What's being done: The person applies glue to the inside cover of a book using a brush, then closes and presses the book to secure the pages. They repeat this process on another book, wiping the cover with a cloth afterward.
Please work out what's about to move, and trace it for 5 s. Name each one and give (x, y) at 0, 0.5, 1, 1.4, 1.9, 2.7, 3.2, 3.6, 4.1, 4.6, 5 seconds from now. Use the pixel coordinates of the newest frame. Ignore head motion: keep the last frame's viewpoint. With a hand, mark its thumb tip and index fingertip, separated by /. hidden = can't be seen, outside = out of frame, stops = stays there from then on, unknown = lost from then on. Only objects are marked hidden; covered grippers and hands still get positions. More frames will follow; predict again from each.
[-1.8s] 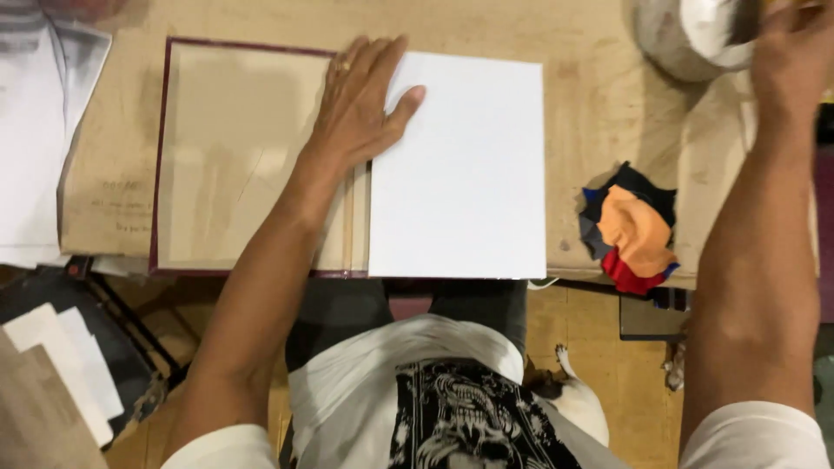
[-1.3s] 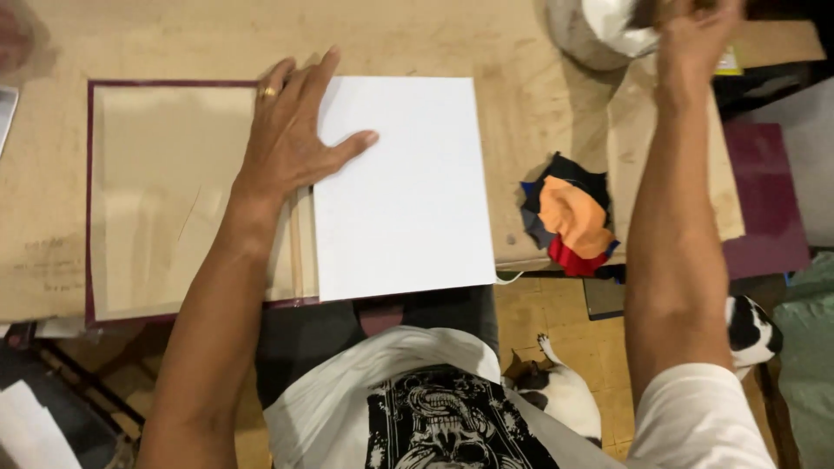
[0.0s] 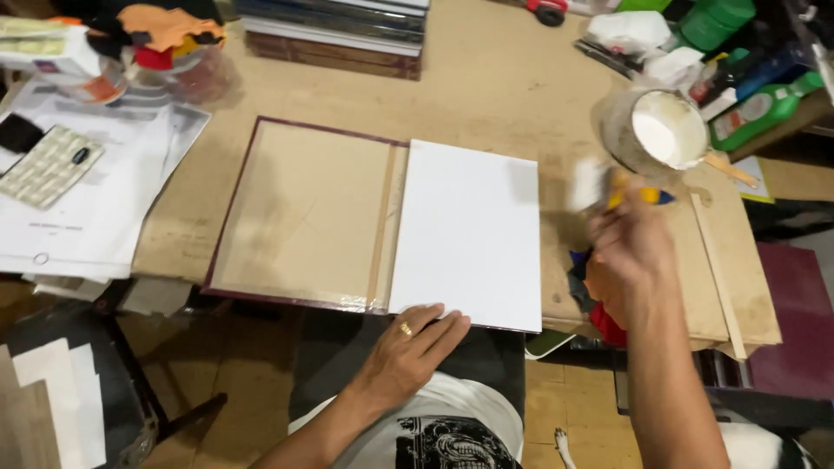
yellow and blue glue brush: (623, 194) (456, 180) (436, 249) (469, 144) (529, 151) (451, 243) (439, 245) (540, 181) (524, 250) (494, 281) (477, 250)
left hand: (440, 332)/(464, 320) (448, 332)/(462, 325) (447, 331)/(457, 322) (446, 333)/(456, 323) (452, 334)/(461, 322) (453, 341)/(461, 327) (452, 342)/(462, 328) stops
right hand: (632, 182)/(620, 178) (444, 200)/(434, 201) (438, 256)/(425, 252) (455, 171)/(452, 153) (511, 155)/(521, 148) (459, 256)/(451, 262) (437, 252)/(425, 246) (514, 198)/(512, 196) (515, 260)/(502, 256) (494, 279)/(478, 276) (480, 251)/(472, 252)

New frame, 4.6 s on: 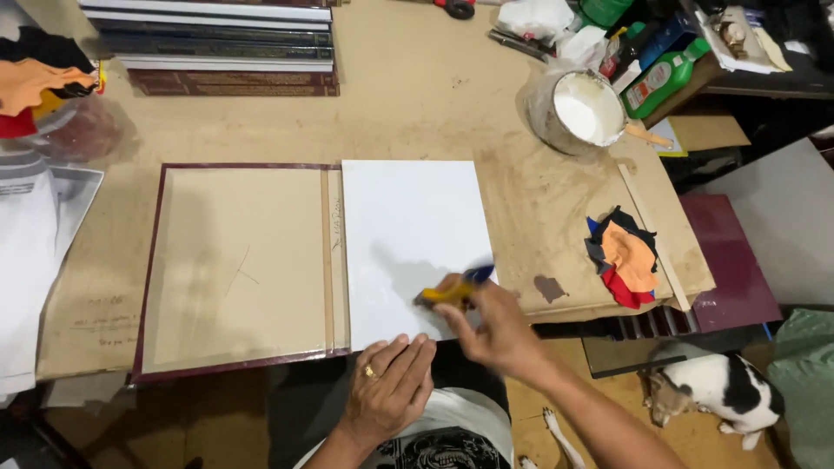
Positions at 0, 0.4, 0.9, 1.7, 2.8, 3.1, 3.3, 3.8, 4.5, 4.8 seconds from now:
yellow and blue glue brush: (453, 289) (432, 259) (407, 263) (372, 177) (333, 286) (417, 185) (392, 251) (388, 205) (399, 279) (482, 247)
left hand: (427, 363)/(434, 342) (427, 361)/(432, 340) (428, 362)/(434, 341) (425, 368)/(429, 342) (318, 184)/(347, 173) (322, 192)/(353, 178) (332, 194)/(353, 184) (334, 187)/(349, 183) (340, 191)/(354, 194) (336, 188)/(351, 193)
right hand: (453, 288)/(438, 287) (435, 260)/(427, 262) (406, 261)/(388, 262) (375, 196)/(368, 189) (372, 297)/(338, 297) (400, 218)/(389, 204) (404, 267)/(385, 264) (385, 224)/(378, 218) (389, 289)/(387, 290) (448, 256)/(441, 261)

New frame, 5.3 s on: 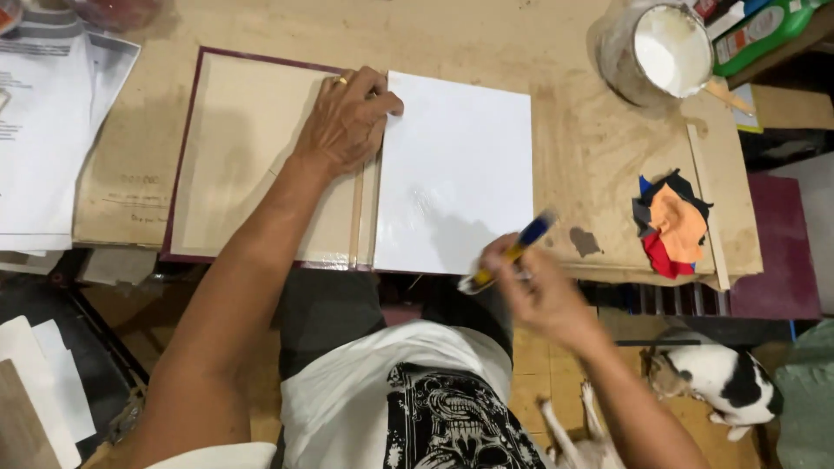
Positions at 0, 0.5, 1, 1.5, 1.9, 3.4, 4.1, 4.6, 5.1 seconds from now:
yellow and blue glue brush: (508, 253) (484, 230) (480, 146) (674, 238) (494, 160) (482, 206) (577, 93) (582, 71) (514, 131)
left hand: (375, 107)/(392, 114) (374, 112)/(394, 116) (376, 107)/(391, 116) (377, 107)/(390, 117) (375, 109)/(389, 118) (403, 274)/(400, 245) stops
right hand: (490, 253)/(481, 272) (471, 223)/(469, 234) (473, 159)/(468, 161) (636, 232)/(607, 236) (481, 176)/(479, 172) (465, 217)/(459, 217) (547, 108)/(558, 112) (548, 87)/(558, 87) (496, 153)/(497, 147)

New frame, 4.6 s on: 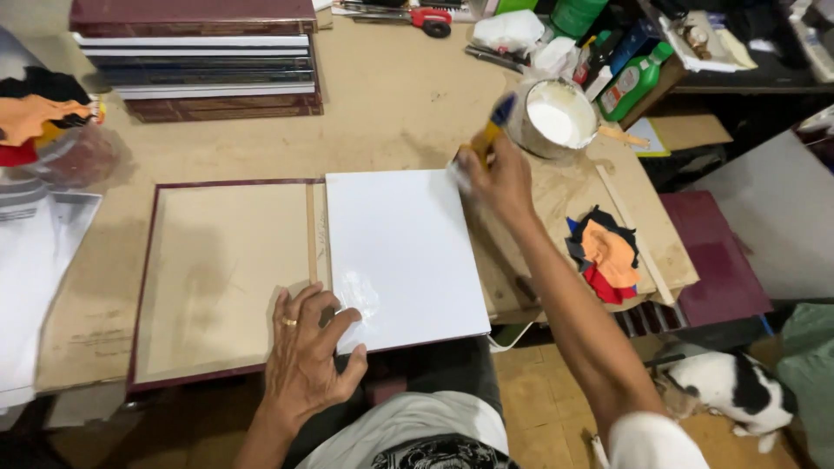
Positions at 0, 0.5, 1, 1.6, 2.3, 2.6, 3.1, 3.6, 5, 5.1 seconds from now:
yellow and blue glue brush: (482, 141) (435, 199) (387, 193) (596, 76) (617, 73) (643, 101) (559, 143) (302, 186) (394, 213) (386, 213)
left hand: (362, 348)/(355, 317) (364, 348)/(356, 316) (364, 349)/(355, 319) (259, 282)/(253, 247) (260, 287)/(249, 271) (260, 286)/(246, 268) (251, 281)/(240, 265) (244, 280)/(236, 264) stops
right hand: (458, 157)/(466, 155) (424, 220)/(424, 214) (386, 218)/(373, 214) (564, 83)/(572, 84) (593, 82)/(609, 87) (615, 103)/(625, 110) (542, 152)/(546, 149) (313, 208)/(314, 200) (390, 218)/(384, 203) (378, 222)/(375, 205)

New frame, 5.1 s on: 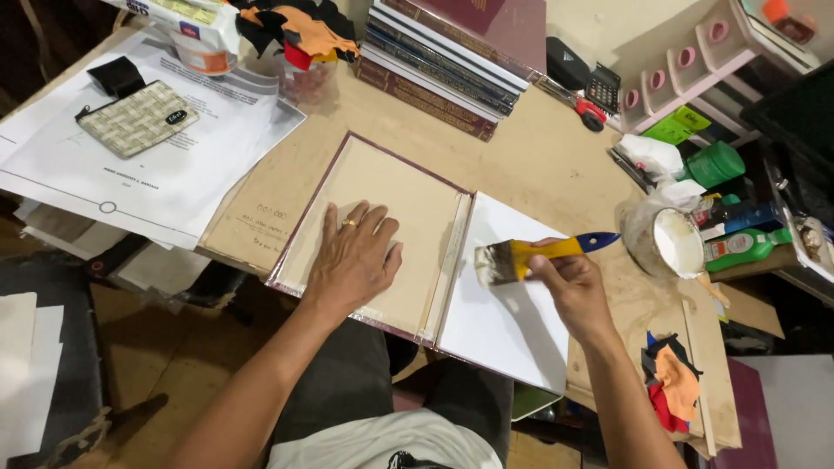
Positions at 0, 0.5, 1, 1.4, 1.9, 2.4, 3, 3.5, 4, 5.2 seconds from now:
maroon hardcover book with white pages: (438, 267) (438, 267) (438, 267) (438, 267) (438, 267) (438, 267) (438, 267) (438, 267) (438, 267) (461, 267)
yellow and blue glue brush: (542, 253) (511, 179) (457, 263) (457, 301) (485, 174) (488, 297) (482, 196) (459, 233) (599, 331) (695, 307)
left hand: (397, 249)/(394, 230) (396, 248)/(393, 229) (398, 246)/(394, 228) (397, 246)/(394, 228) (395, 244)/(393, 225) (396, 246)/(393, 228) (395, 247)/(392, 230) (397, 244)/(393, 227) (387, 241)/(385, 224) (412, 189)/(395, 164)
right hand: (533, 257)/(534, 241) (495, 185)/(509, 178) (466, 279)/(464, 273) (454, 309)/(457, 297) (478, 184)/(488, 180) (475, 309)/(467, 300) (469, 218)/(476, 209) (467, 249)/(467, 237) (574, 335)/(575, 326) (579, 398)/(550, 397)

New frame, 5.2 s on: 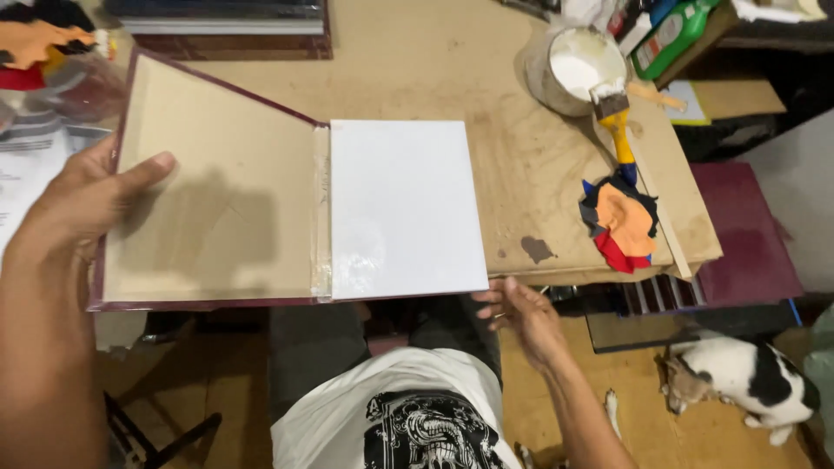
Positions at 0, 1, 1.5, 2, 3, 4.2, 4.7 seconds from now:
maroon hardcover book with white pages: (308, 208) (289, 223) (295, 229) (314, 230) (319, 228) (329, 197) (326, 186)
left hand: (173, 157)/(165, 138) (102, 274)/(107, 244) (126, 213)/(122, 173) (174, 198)/(178, 186) (165, 174)/(163, 147) (321, 272)/(291, 176) (335, 275)/(303, 185)
right hand: (510, 279)/(487, 288) (504, 246)/(477, 237) (489, 229)/(469, 227) (475, 226)/(464, 222) (478, 215)/(454, 199) (359, 300)/(364, 229) (356, 303)/(360, 234)

